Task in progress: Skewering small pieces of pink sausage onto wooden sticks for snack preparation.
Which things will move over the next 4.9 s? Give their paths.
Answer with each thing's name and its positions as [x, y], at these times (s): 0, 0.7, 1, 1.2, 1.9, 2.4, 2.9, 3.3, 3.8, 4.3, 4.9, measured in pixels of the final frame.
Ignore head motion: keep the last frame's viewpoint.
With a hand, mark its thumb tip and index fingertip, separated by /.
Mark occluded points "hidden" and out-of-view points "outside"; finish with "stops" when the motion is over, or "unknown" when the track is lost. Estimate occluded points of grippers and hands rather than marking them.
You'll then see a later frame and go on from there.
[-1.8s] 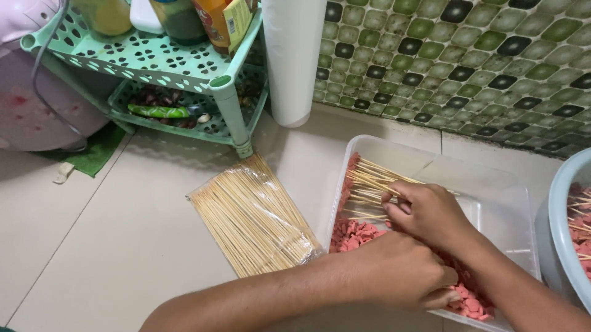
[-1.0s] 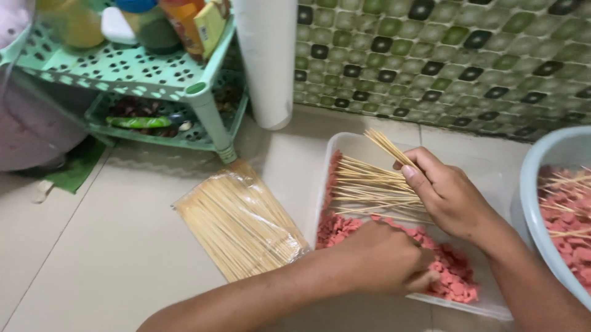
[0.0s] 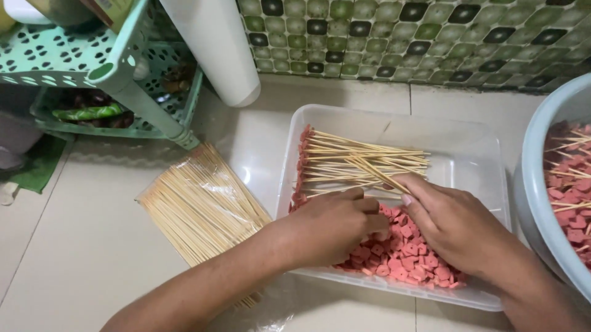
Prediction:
bunch of wooden skewers: [383, 177] [384, 179] [386, 176] [384, 177] [389, 170] [426, 148] [438, 149] [447, 157] [438, 164] stops
pink sausage slice: hidden hidden hidden hidden hidden hidden hidden [378, 136] [368, 119] [379, 127] [377, 136]
left hand: [350, 231]/[380, 234] [359, 244]/[376, 246] [353, 231]/[369, 238] [357, 252]/[361, 253] [348, 256]/[349, 254] [383, 256]/[400, 254] [405, 206]/[411, 201] [374, 137]/[383, 131] [362, 124]/[364, 117] [372, 136]/[372, 129] [364, 132]/[374, 124]
right hand: [405, 201]/[390, 179] [407, 203]/[394, 193] [407, 201]/[390, 182] [406, 202]/[390, 183] [406, 195]/[394, 183] [434, 173]/[411, 161] [434, 174]/[421, 156] [432, 179]/[420, 164] [427, 184]/[417, 169] stops

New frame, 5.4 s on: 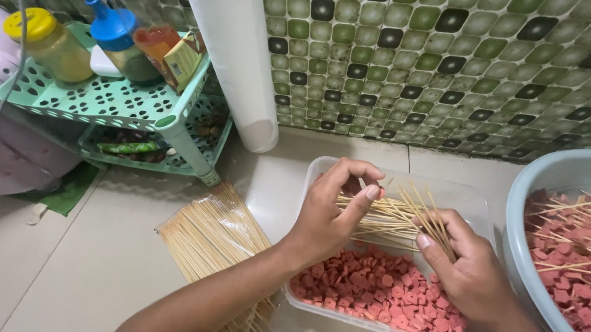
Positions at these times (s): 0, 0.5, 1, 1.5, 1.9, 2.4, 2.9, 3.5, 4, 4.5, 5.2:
bunch of wooden skewers: [428, 219] [427, 219] [429, 218] [431, 215] [434, 213] [433, 213] [408, 219] [361, 209] [355, 214] [350, 209] [342, 216]
pink sausage slice: [380, 193] [381, 193] [384, 193] [384, 191] [387, 189] [387, 190] [360, 207] hidden hidden hidden hidden
left hand: [376, 189]/[381, 178] [361, 175]/[370, 171] [377, 188]/[383, 191] [375, 187]/[380, 191] [366, 181]/[377, 180] [376, 191]/[387, 176] outside outside/[425, 326] outside/[432, 325] outside/[433, 323] outside/[433, 330]
right hand: [422, 239]/[414, 225] [424, 240]/[416, 228] [426, 239]/[417, 229] [429, 236]/[419, 229] [431, 235]/[419, 230] [430, 236]/[419, 230] [414, 238]/[403, 233] [374, 228]/[366, 228] [362, 226]/[366, 234] [361, 223]/[351, 215] [356, 230]/[357, 234]

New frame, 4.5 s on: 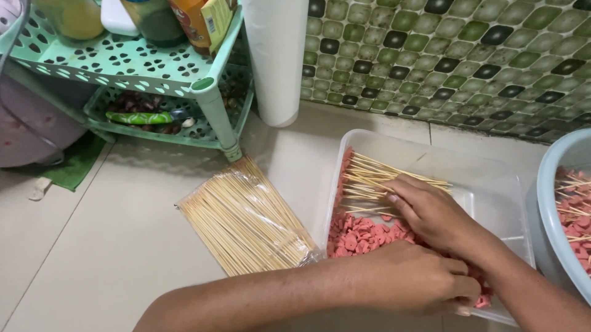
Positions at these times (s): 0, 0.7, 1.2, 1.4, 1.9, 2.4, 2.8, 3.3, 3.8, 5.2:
bunch of wooden skewers: [379, 185] [371, 193] [371, 213] [372, 209] [443, 178] [421, 188] [419, 193] [419, 194] [418, 195] [452, 174]
left hand: [468, 306]/[469, 293] [467, 311]/[469, 300] [467, 308]/[469, 299] [469, 310]/[470, 298] [441, 233]/[438, 226] [406, 244]/[425, 245] [392, 243]/[417, 251] [403, 260]/[410, 243] [417, 267]/[436, 264] [440, 183]/[451, 179]
right hand: [391, 199]/[378, 192] [387, 207]/[387, 210] [394, 222]/[358, 212] [391, 221]/[368, 220] [453, 199]/[425, 180] [441, 211]/[424, 187] [440, 216]/[420, 190] [440, 217]/[419, 190] [440, 216]/[420, 192] [464, 197]/[453, 180]

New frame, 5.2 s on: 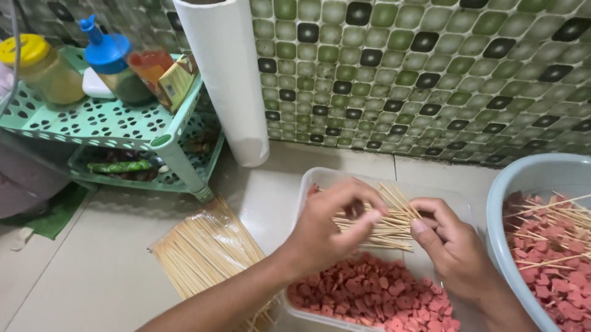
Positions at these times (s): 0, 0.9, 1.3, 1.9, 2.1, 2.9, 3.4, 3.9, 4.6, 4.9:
bunch of wooden skewers: [403, 204] [410, 208] [412, 207] [411, 207] [411, 208] [409, 209] [409, 210] [392, 212] [361, 209] [358, 211]
pink sausage slice: hidden [365, 183] [365, 182] [372, 185] [374, 188] [370, 194] [367, 194] [348, 213] hidden hidden
left hand: [375, 214]/[384, 210] [364, 188]/[365, 180] [364, 188]/[363, 180] [368, 196]/[370, 189] [369, 198]/[371, 190] [361, 194]/[370, 188] [359, 193]/[367, 187] outside outside outside/[428, 330]
right hand: [414, 225]/[406, 209] [414, 226]/[416, 222] [413, 223]/[410, 221] [413, 224]/[410, 219] [413, 225]/[410, 217] [411, 227]/[408, 219] [410, 227]/[408, 220] [400, 231]/[399, 240] [372, 222]/[360, 220] [367, 223]/[353, 219]

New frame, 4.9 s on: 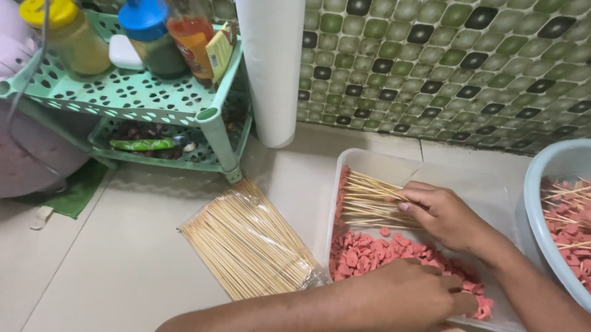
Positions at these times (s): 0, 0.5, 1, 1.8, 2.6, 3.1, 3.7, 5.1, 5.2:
bunch of wooden skewers: [392, 193] [390, 192] [380, 197] [383, 193] [427, 188] [412, 201] [410, 205] [444, 186] [444, 187]
left hand: [454, 327]/[472, 306] [453, 322]/[474, 305] outside/[472, 303] outside/[457, 305] [411, 250]/[427, 247] [399, 260]/[418, 265] [404, 273]/[409, 275] [393, 151]/[395, 143] [396, 151]/[398, 145]
right hand: [401, 204]/[386, 201] [399, 202]/[383, 196] [393, 210]/[382, 206] [400, 204]/[384, 194] [440, 208]/[419, 197] [435, 218]/[418, 208] [433, 220]/[417, 208] [449, 207]/[440, 190] [449, 206]/[446, 195]

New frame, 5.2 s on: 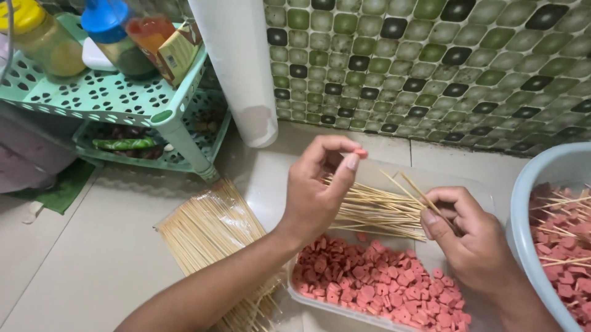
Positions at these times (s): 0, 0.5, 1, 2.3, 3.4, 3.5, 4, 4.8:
pink sausage slice: [361, 153] [375, 162] [381, 166] [381, 176] stops
left hand: [357, 159]/[361, 152] [372, 170]/[371, 161] [375, 176]/[374, 168] [370, 171]/[377, 169] [375, 183]/[373, 159] [375, 183]/[373, 159] [375, 180]/[374, 159] [375, 177]/[381, 168]

